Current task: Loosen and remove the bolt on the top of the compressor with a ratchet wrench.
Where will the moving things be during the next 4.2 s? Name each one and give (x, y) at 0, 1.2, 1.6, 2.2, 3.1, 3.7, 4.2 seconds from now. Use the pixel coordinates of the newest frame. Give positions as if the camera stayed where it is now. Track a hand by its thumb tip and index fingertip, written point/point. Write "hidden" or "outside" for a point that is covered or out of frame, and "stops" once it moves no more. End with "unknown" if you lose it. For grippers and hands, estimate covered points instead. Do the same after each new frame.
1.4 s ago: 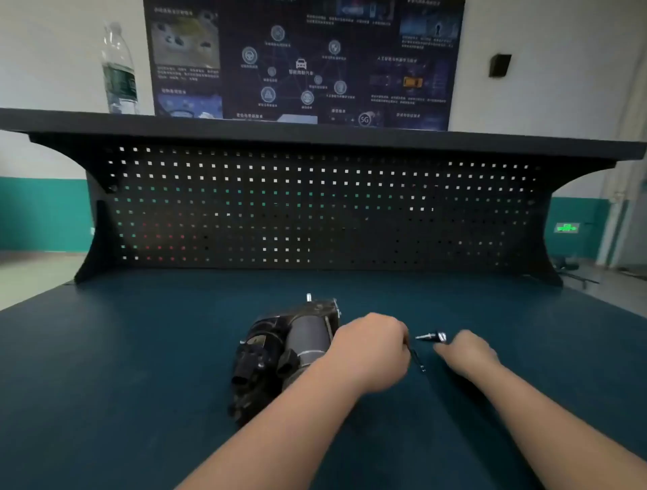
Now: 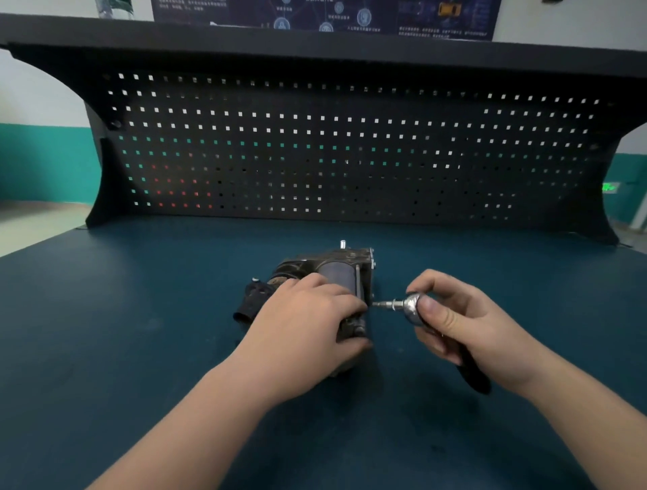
grey and black compressor: (318, 298) (310, 310) (311, 315) (302, 271) (323, 266) (338, 278) (345, 282)
black-handled ratchet wrench: (445, 333) hidden hidden (461, 278) (461, 278) (461, 278) (441, 301)
left hand: (378, 339)/(371, 302) (298, 335)/(263, 290) (277, 319)/(273, 298) (264, 180)/(243, 212) (299, 124)/(300, 144) (407, 182)/(353, 177) (400, 176)/(371, 184)
right hand: (408, 307)/(415, 315) (383, 356)/(338, 285) (348, 360)/(309, 290) (323, 243)/(303, 205) (325, 240)/(344, 200) (322, 246)/(354, 198) (409, 285)/(430, 292)

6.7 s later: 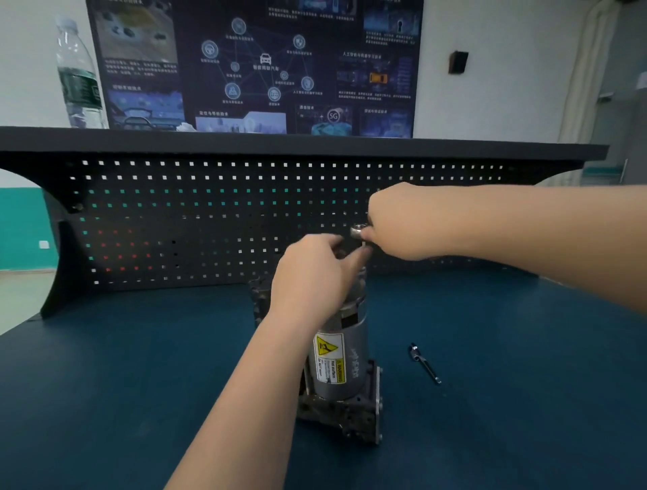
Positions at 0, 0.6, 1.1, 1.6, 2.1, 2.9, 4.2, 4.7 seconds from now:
grey and black compressor: (334, 359) (336, 352) (332, 352) (333, 354) (331, 352) (342, 355) (348, 355) (358, 356)
black-handled ratchet wrench: (366, 232) (431, 243) (428, 227) (430, 230) (383, 218) (400, 221) (429, 223) (421, 225)
left hand: (371, 244)/(359, 256) (376, 245)/(375, 247) (379, 246)/(376, 244) (379, 248)/(376, 249) (381, 250)/(377, 253) (381, 256)/(360, 265) (381, 247)/(369, 272) (393, 244)/(370, 279)
right hand: (367, 231)/(391, 242) (355, 218)/(383, 244) (360, 223)/(383, 237) (368, 187)/(392, 201) (381, 205)/(384, 215) (382, 214)/(405, 221) (401, 216)/(423, 226) (402, 205)/(419, 225)

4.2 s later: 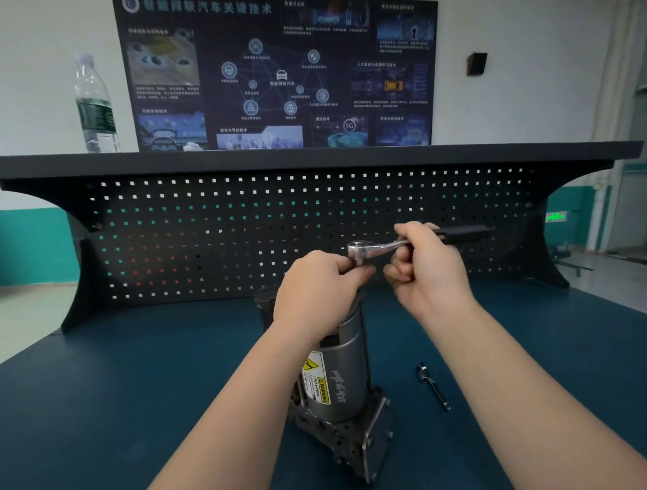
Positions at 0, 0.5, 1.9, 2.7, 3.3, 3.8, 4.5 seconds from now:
grey and black compressor: (336, 382) (344, 383) (352, 398) (299, 428) (296, 435) (286, 445) (287, 441)
black-handled ratchet wrench: (417, 239) (409, 241) (386, 247) (392, 263) (389, 259) (364, 256) (344, 253)
left hand: (371, 264)/(359, 291) (383, 261)/(358, 299) (377, 302)/(345, 274) (326, 323)/(310, 336) (326, 275)/(332, 295) (317, 287)/(324, 310) (311, 287)/(327, 293)
right hand: (394, 230)/(415, 241) (394, 218)/(412, 239) (383, 218)/(404, 249) (381, 270)/(366, 264) (368, 235)/(398, 264) (359, 233)/(376, 257) (339, 232)/(353, 250)

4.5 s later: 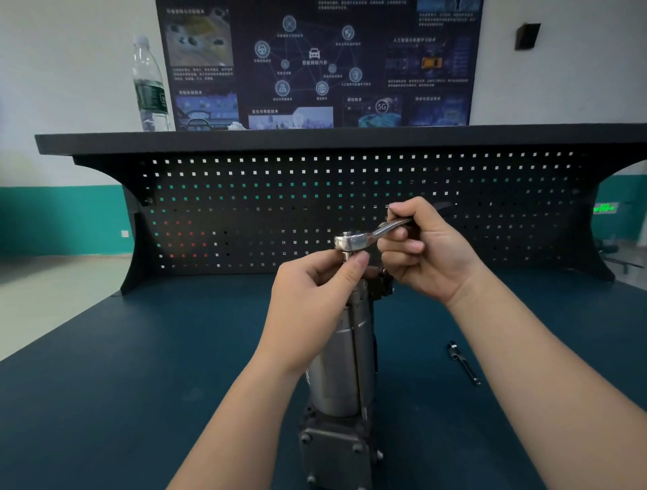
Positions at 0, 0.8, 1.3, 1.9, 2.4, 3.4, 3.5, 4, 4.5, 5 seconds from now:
grey and black compressor: (341, 382) (348, 388) (360, 387) (367, 385) (358, 384) (408, 411) (398, 405) (392, 390) (346, 366) (342, 369)
black-handled ratchet wrench: (394, 224) (410, 229) (403, 233) (419, 232) (411, 235) (501, 227) (495, 221) (546, 195) (517, 212) (510, 243)
left hand: (364, 253)/(377, 259) (363, 251)/(370, 276) (360, 251)/(356, 284) (356, 255)/(372, 278) (401, 334)/(418, 274) (414, 286)/(393, 306) (423, 288)/(383, 294) (392, 276)/(366, 288) (436, 294)/(402, 296) (441, 288)/(405, 300)
right hand: (388, 205)/(402, 222) (402, 210)/(412, 228) (396, 214)/(411, 230) (412, 208)/(426, 226) (410, 214)/(429, 236) (496, 193)/(507, 225) (484, 192)/(496, 217) (539, 142)/(540, 190) (480, 193)/(480, 213) (491, 214)/(501, 250)

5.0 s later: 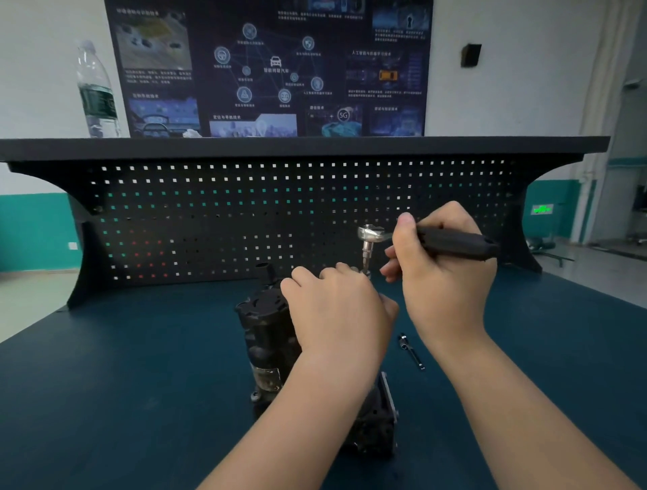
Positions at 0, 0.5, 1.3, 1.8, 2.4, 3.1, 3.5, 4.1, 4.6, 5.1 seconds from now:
grey and black compressor: (288, 359) (288, 357) (287, 354) (338, 366) (338, 366) (338, 368) (340, 367) (344, 365) (333, 365) (340, 365)
black-handled ratchet wrench: (421, 238) (423, 236) (410, 247) (424, 234) (410, 231) (400, 231) (401, 232) (428, 240) (421, 231) (410, 251)
left hand: (375, 281)/(343, 293) (370, 283)/(343, 294) (380, 272)/(351, 293) (385, 248)/(378, 259) (385, 252)/(380, 267) (380, 252)/(380, 265) (382, 252)/(380, 265) (376, 247)/(373, 267) (363, 245)/(371, 263) (379, 247)/(383, 266)
right hand: (405, 214)/(414, 244) (414, 210)/(418, 239) (395, 224)/(409, 252) (418, 224)/(439, 234) (408, 215)/(419, 229) (387, 230)/(375, 225) (385, 240)/(383, 230) (402, 248)/(389, 242) (457, 196)/(448, 220) (402, 226)/(385, 236)

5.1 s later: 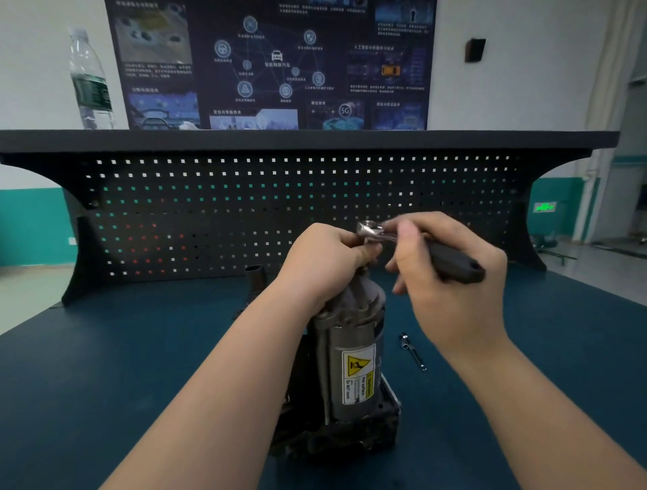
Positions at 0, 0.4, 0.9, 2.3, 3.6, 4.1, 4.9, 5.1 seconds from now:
black-handled ratchet wrench: (414, 248) (432, 233) (420, 225) (437, 232) (413, 217) (433, 212) (437, 219) (446, 221)
left hand: (381, 244)/(385, 263) (374, 238)/(381, 257) (389, 248)/(389, 260) (378, 237)/(386, 246) (387, 253)/(389, 262) (386, 254)/(390, 257) (384, 248)/(371, 264) (387, 242)/(369, 259)
right hand: (407, 221)/(388, 232) (420, 189)/(436, 228) (426, 208)/(436, 226) (422, 206)/(438, 237) (404, 201)/(431, 215) (416, 195)/(451, 214) (417, 203)/(442, 226) (425, 206)/(452, 227)

